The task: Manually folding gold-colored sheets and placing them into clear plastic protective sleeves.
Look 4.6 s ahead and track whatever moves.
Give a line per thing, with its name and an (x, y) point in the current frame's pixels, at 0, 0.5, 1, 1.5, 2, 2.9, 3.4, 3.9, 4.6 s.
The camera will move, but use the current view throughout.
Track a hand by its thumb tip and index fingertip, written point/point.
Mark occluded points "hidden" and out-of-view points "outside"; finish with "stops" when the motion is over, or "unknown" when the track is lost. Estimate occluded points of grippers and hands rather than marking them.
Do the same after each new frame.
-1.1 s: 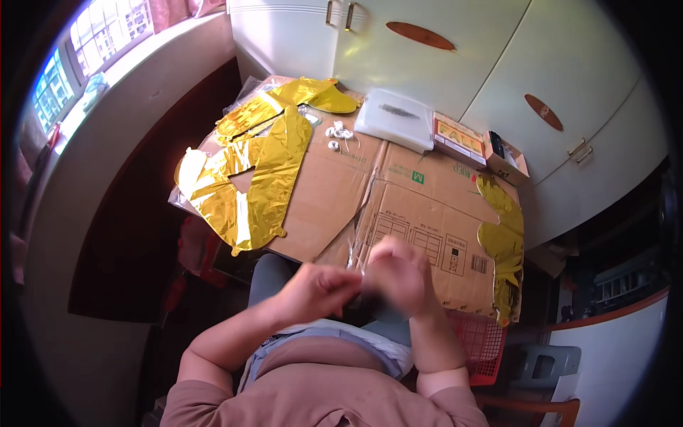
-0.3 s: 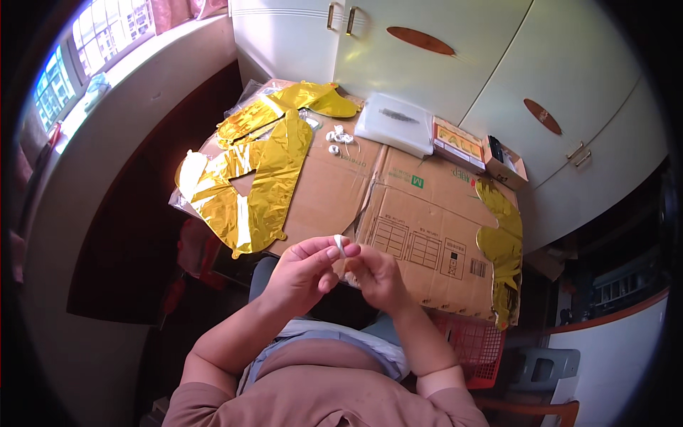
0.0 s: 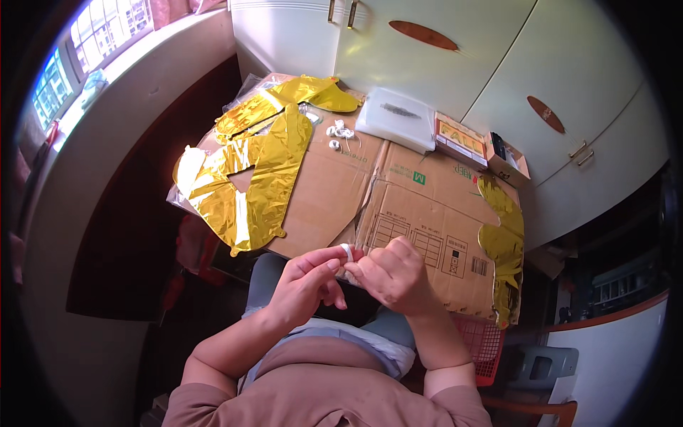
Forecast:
white ribbon: (348, 253) (352, 274) (354, 275) (336, 283) (305, 210) (334, 137) stops
white ribbon: hidden hidden hidden hidden hidden hidden hidden (335, 313) (322, 303)
left hand: (332, 258)/(350, 253) (335, 273)/(354, 274) (333, 268)/(354, 277) (340, 260)/(341, 282) (274, 200)/(279, 196) (275, 302)/(274, 298) (299, 307)/(297, 300) (331, 319)/(331, 317) (294, 305)/(298, 301)
right hand: (356, 266)/(369, 268) (372, 288)/(370, 265) (356, 287)/(358, 271) (341, 289)/(351, 285) (312, 198)/(316, 200) (339, 329)/(340, 328) (325, 317)/(324, 317) (338, 315)/(340, 315) (347, 305)/(345, 305)

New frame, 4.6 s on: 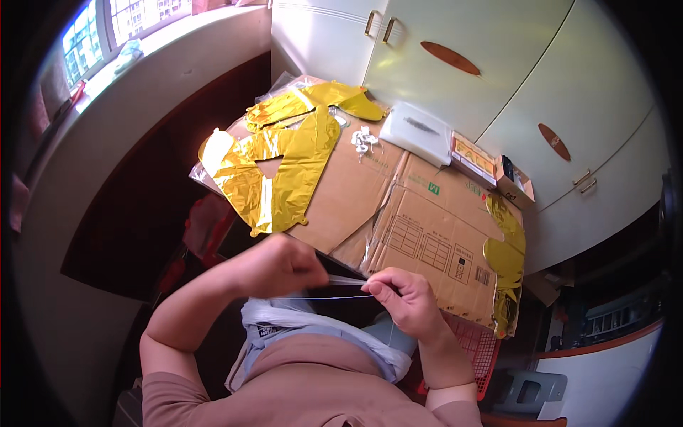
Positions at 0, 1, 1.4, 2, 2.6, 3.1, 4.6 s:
white ribbon: (346, 282) (365, 286) (341, 232) (345, 226) (363, 220) (360, 226) (372, 245)
left hand: (320, 281)/(322, 279) (350, 286)/(359, 287) (337, 236)/(353, 241) (337, 230)/(357, 229) (360, 231)/(376, 230) (356, 235)/(368, 230) (365, 256)/(375, 246)
right hand: (370, 285)/(367, 287) (385, 247)/(390, 248) (356, 277)/(357, 276) (353, 289)/(356, 292) (360, 295)/(366, 294) (360, 270)/(365, 276) (372, 260)/(377, 257)

